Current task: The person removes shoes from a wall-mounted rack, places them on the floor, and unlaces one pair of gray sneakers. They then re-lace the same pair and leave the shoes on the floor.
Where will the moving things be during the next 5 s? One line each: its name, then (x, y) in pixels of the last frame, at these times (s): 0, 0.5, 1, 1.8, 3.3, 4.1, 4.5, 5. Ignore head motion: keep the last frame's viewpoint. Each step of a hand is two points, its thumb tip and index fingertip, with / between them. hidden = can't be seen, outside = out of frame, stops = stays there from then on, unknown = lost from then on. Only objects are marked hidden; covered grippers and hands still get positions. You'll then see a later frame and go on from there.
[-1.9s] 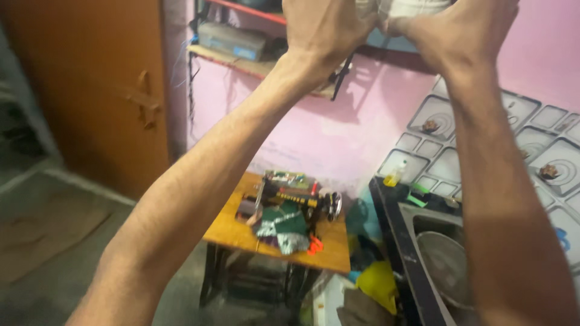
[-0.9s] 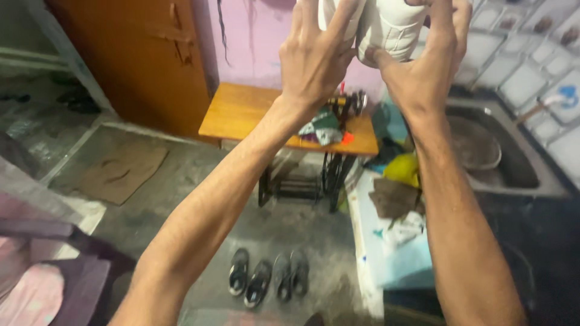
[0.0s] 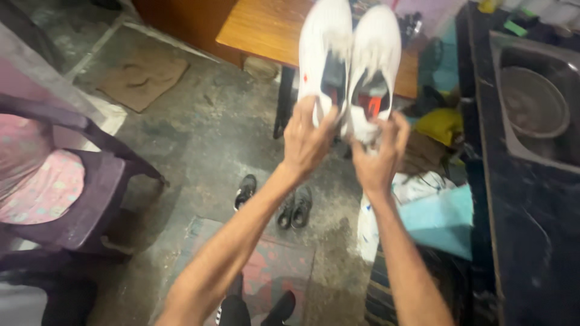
white sneaker (left foot): (324, 59) (278, 96) (277, 121) (281, 163) (273, 180) (262, 198) (260, 207) (254, 212)
white sneaker (right foot): (373, 71) (300, 105) (288, 126) (288, 169) (286, 183) (272, 202) (270, 213) (265, 219)
left hand: (333, 123)/(334, 105) (292, 150)/(290, 137) (288, 154)/(285, 144) (287, 179)/(285, 169) (280, 187)/(282, 183) (269, 211)/(270, 206) (267, 215)/(270, 207) (274, 224)/(273, 209)
right hand: (352, 137)/(374, 121) (301, 156)/(315, 145) (294, 157)/(304, 149) (291, 179)/(298, 173) (291, 190)/(296, 184) (281, 214)/(283, 205) (278, 222)/(284, 209) (276, 224)/(284, 211)

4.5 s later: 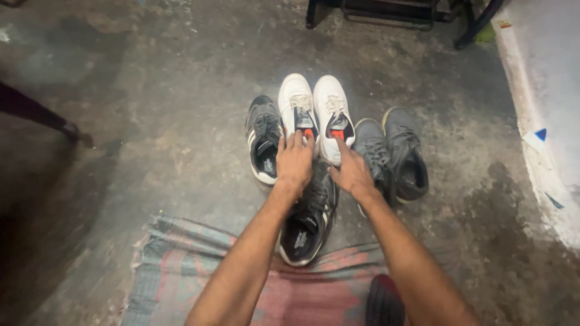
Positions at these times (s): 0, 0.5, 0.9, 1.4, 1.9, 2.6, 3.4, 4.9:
black striped sneaker (left foot): (264, 139) (264, 139) (264, 139) (251, 121) (270, 130) (252, 220) (256, 213) hidden
black striped sneaker (right foot): (308, 220) (308, 220) (308, 220) (297, 189) (331, 185) (297, 268) (302, 270) (366, 281)
gray sneaker (left foot): (372, 156) (372, 156) (372, 156) (372, 156) (372, 156) (372, 156) (372, 156) (368, 173)
gray sneaker (right foot): (405, 154) (405, 154) (405, 154) (405, 154) (405, 154) (405, 154) (405, 154) (413, 169)
left hand: (305, 156)/(309, 138) (326, 171)/(321, 134) (295, 163)/(293, 139) (266, 163)/(267, 156) (284, 203)/(281, 180) (271, 308)/(276, 285) (293, 279)/(277, 271) (358, 221)/(362, 213)
right hand: (329, 171)/(340, 138) (332, 169)/(348, 135) (329, 169)/(343, 141) (306, 200)/(315, 162) (351, 192)/(347, 163) (317, 260)/(311, 230) (311, 248)/(317, 206) (373, 198)/(391, 194)

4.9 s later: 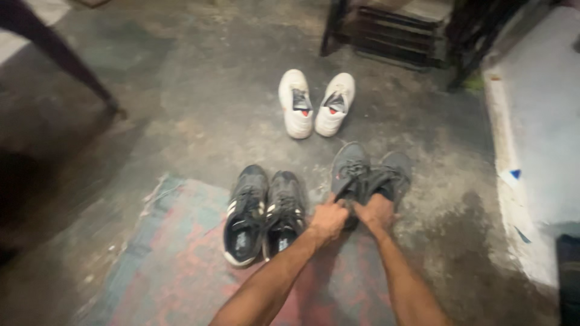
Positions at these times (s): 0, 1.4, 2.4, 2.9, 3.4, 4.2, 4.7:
gray sneaker (left foot): (348, 179) (300, 247) stops
gray sneaker (right foot): (390, 183) (340, 255) stops
left hand: (335, 224)/(340, 217) (427, 166)/(413, 106) unknown
right hand: (353, 206)/(370, 206) (440, 139)/(465, 110) unknown

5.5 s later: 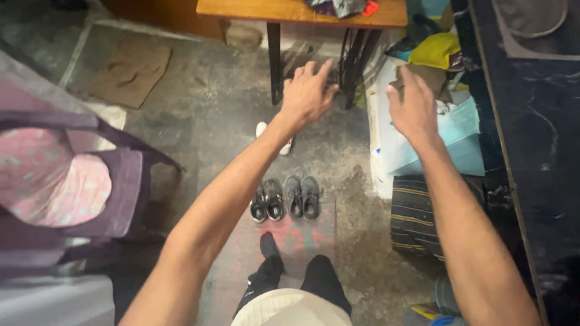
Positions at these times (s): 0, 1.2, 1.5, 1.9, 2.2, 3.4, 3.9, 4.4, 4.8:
gray sneaker (left foot): (294, 197) (294, 197) (294, 197) (296, 199) (296, 202) (295, 215) stops
left hand: (335, 92)/(328, 62) (292, 190)/(294, 181) (293, 202)/(294, 192) (293, 213)/(292, 202) (292, 219)/(292, 208) (294, 220)/(294, 216) (293, 216)/(294, 215) (295, 221)/(296, 211) (297, 215)/(299, 206)
right hand: (389, 88)/(404, 67) (302, 189)/(302, 179) (303, 201)/(302, 195) (297, 214)/(301, 207) (297, 220)/(301, 210) (297, 224)/(299, 216) (297, 224)/(301, 216) (311, 219)/(314, 210) (308, 226)/(310, 219)

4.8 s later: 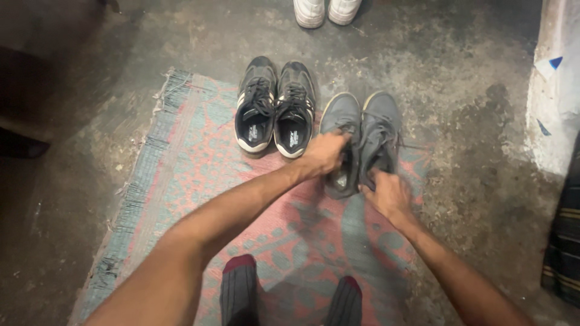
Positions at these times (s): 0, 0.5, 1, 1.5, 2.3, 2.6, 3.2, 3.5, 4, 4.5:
black striped sneaker (left foot): (256, 105) (252, 89) (283, 27) outside (388, 9) (378, 33) stops
black striped sneaker (right foot): (295, 109) (291, 97) (326, 26) (435, 2) (424, 20) (413, 41) stops
gray sneaker (left foot): (341, 142) (339, 134) (339, 134) (339, 134) (339, 134) (339, 134) (312, 151) (302, 134) stops
left hand: (339, 155)/(350, 135) (261, 146)/(262, 131) (299, 85)/(297, 75) (390, 39)/(393, 32) (379, 65)/(392, 40) (356, 94)/(363, 74) (312, 155)/(317, 132) (302, 158)/(307, 133) (305, 156)/(307, 146) (272, 127)/(270, 126)
right hand: (361, 187)/(370, 173) (289, 152)/(289, 133) (327, 87)/(328, 78) (415, 47)/(420, 32) (389, 81)/(405, 39) (367, 98)/(371, 66) (323, 157)/(331, 133) (312, 155)/(319, 134) (307, 162)/(322, 148) (310, 156)/(322, 142)

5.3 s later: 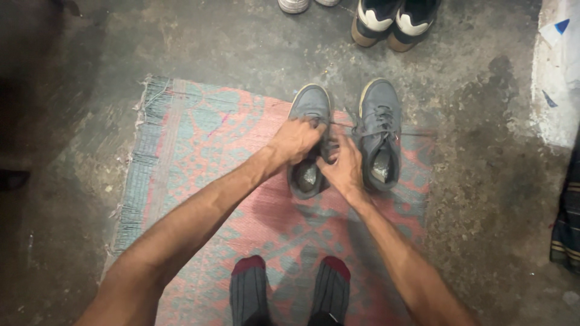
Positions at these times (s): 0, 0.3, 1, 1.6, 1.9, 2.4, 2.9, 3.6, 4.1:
gray sneaker (left foot): (309, 139) (309, 136) (311, 140) (308, 143) (313, 140) (338, 123) stops
left hand: (302, 148)/(316, 130) (262, 119)/(274, 108) (312, 153)/(312, 146) (309, 160)/(312, 153) (314, 155)/(306, 152) (338, 82)/(327, 24) unknown
right hand: (318, 158)/(333, 132) (321, 154)/(334, 136) (321, 150)/(327, 143) (323, 149)/(329, 144) (322, 144)/(328, 142) (368, 71)/(389, 44) unknown

